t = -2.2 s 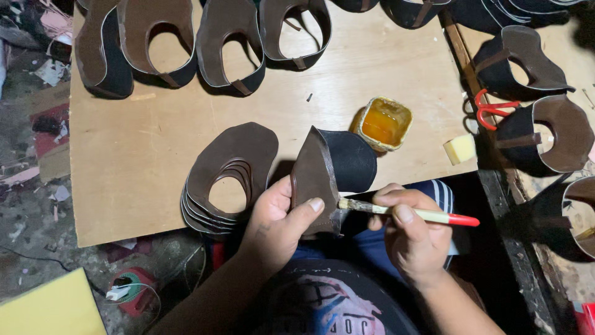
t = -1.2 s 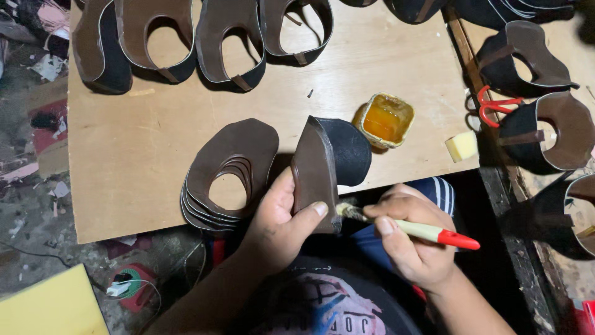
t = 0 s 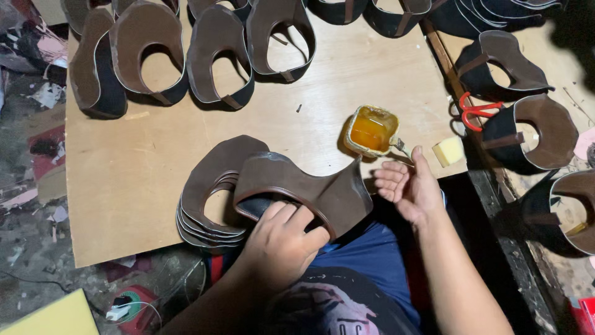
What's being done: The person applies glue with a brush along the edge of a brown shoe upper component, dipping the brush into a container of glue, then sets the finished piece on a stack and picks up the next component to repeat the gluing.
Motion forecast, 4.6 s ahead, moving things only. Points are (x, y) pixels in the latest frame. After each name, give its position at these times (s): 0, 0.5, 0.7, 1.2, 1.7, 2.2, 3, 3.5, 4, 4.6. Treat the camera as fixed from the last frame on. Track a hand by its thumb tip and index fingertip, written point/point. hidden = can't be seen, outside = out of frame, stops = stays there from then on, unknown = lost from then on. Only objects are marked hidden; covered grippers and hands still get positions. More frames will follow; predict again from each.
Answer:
brown and black shoe upper: (302, 194) (317, 189) (323, 186) (366, 201) (347, 183) (334, 200) (399, 45) (351, 151) (108, 163) (67, 176)
left hand: (317, 245)/(327, 235) (305, 241)/(310, 230) (318, 240)/(319, 220) (240, 190)/(271, 170) (290, 221)/(293, 194) (280, 193)/(264, 173) (351, 320)/(364, 281) (274, 179)/(229, 136) (95, 208)/(68, 191) (43, 194)/(27, 181)
right hand: (419, 140)/(380, 159) (373, 193)/(383, 141) (379, 189)/(398, 145) (474, 190)/(514, 109) (421, 163)/(440, 115) (393, 206)/(413, 164) (474, 9)/outside (407, 93)/(415, 24) (397, 166)/(393, 142) (364, 210)/(369, 196)

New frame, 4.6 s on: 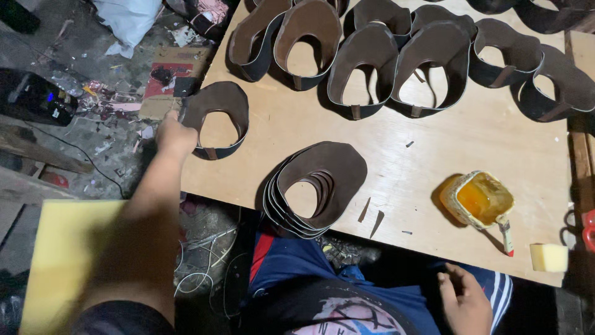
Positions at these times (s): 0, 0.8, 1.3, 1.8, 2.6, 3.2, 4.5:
red-tipped glue brush: (506, 233) (506, 233) (506, 233) (506, 233) (506, 233) (506, 233) (507, 220)
brown and black shoe upper: (321, 182) (328, 181) (410, 241) (393, 268) (394, 256) (391, 242) (371, 232)
left hand: (193, 124)/(186, 109) (306, 174)/(302, 170) (363, 233)/(360, 201) (365, 251)/(373, 232) (347, 246)/(357, 266) (396, 295)/(399, 279) (387, 262)/(382, 276)
right hand: (439, 271)/(447, 260) (452, 256)/(443, 246) (438, 257)/(427, 244) (431, 262)/(435, 245) (480, 252)/(453, 238) (468, 263)/(435, 241) (493, 221)/(502, 216)

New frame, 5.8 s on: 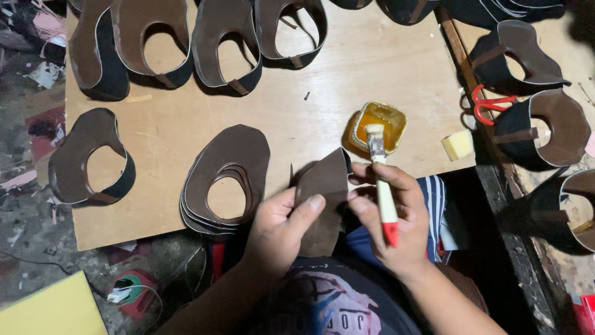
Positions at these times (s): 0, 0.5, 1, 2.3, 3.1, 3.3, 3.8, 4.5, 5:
red-tipped glue brush: (383, 186) (401, 201) (392, 213) (374, 234) (375, 215) (375, 223) (403, 179) (411, 151) (408, 200)
brown and black shoe upper: (321, 200) (310, 208) (307, 204) (302, 194) (291, 185) (295, 187) (294, 187) (276, 173) (310, 180)
left hand: (320, 202)/(334, 195) (309, 198)/(321, 198) (309, 197)/(320, 194) (309, 202)/(308, 173) (300, 200)/(281, 153) (303, 203)/(286, 155) (296, 212)/(290, 156) (290, 206)/(293, 176) (312, 220)/(326, 206)
right hand: (360, 205)/(377, 169) (385, 200)/(376, 190) (370, 211)/(367, 202) (349, 232)/(350, 224) (360, 214)/(358, 205) (361, 222)/(359, 211) (388, 177)/(389, 166) (403, 146)/(398, 145) (390, 196)/(386, 185)

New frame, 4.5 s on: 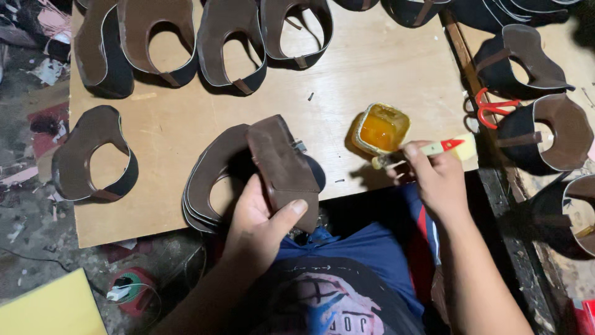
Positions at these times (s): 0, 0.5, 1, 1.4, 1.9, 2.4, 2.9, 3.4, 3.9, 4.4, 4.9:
red-tipped glue brush: (418, 153) (417, 200) (413, 207) (388, 239) (384, 238) (401, 227) (400, 234) (413, 212) (412, 212) (413, 129) (412, 152)
brown and black shoe upper: (284, 172) (317, 180) (315, 180) (309, 180) (312, 187) (311, 180) (307, 188) (311, 190) (318, 196) (301, 181) (288, 183)
left hand: (297, 205)/(300, 175) (318, 220)/(333, 206) (315, 221)/(328, 206) (305, 209)/(316, 189) (306, 213)/(319, 184) (312, 214)/(325, 198) (310, 204)/(324, 191) (318, 205)/(322, 176) (321, 197)/(323, 166) (313, 200)/(310, 167) (299, 178)/(304, 158)
right hand: (409, 148)/(404, 147) (398, 197)/(394, 185) (386, 209)/(385, 200) (363, 233)/(364, 221) (356, 228)/(361, 214) (370, 222)/(373, 209) (366, 226)/(367, 217) (384, 210)/(385, 195) (384, 213)/(383, 202) (396, 133)/(407, 120) (399, 151)/(398, 146)

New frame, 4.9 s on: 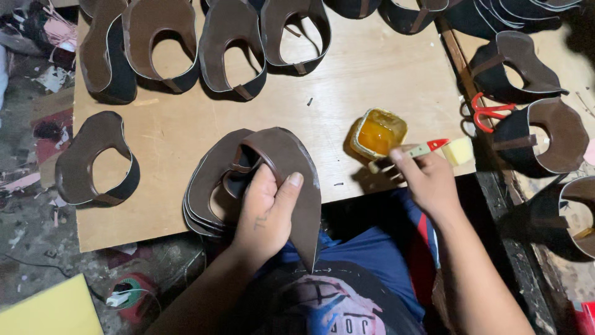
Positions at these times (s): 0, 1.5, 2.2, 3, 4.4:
red-tipped glue brush: (409, 154) (408, 233) (388, 194) (405, 215) (397, 204)
brown and black shoe upper: (286, 184) (285, 174) (305, 186) (302, 189) (303, 202)
left hand: (298, 179)/(303, 159) (293, 170)/(283, 139) (332, 201)/(330, 175) (311, 185)/(319, 173) (316, 195)/(326, 193)
right hand: (396, 153)/(395, 148) (378, 233)/(381, 211) (358, 218)/(389, 181) (383, 212)/(379, 200) (378, 210)/(381, 191)

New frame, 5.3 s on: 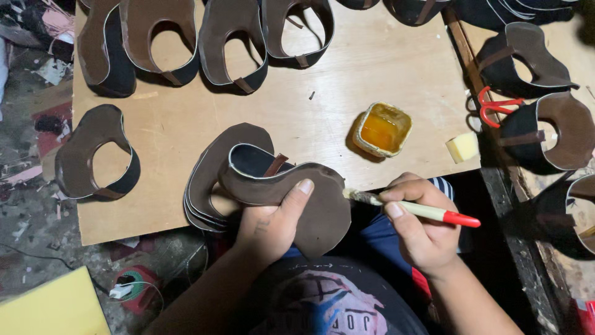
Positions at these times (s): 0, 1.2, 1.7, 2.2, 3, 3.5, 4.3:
red-tipped glue brush: (412, 208) (418, 140) (422, 135) (434, 162) (417, 192) (421, 201) (401, 203)
brown and black shoe upper: (293, 194) (299, 195) (305, 197) (297, 190) (302, 191) (295, 187) (296, 191)
left hand: (307, 187)/(318, 182) (310, 201)/(323, 189) (318, 203)/(331, 197) (309, 194)/(323, 188) (322, 200)/(334, 188) (312, 192)/(320, 179) (316, 197)/(323, 179)
right hand: (396, 206)/(392, 198) (407, 144)/(409, 132) (411, 138)/(411, 131) (421, 164)/(424, 154) (386, 196)/(393, 183) (386, 206)/(393, 192) (371, 211)/(375, 196)

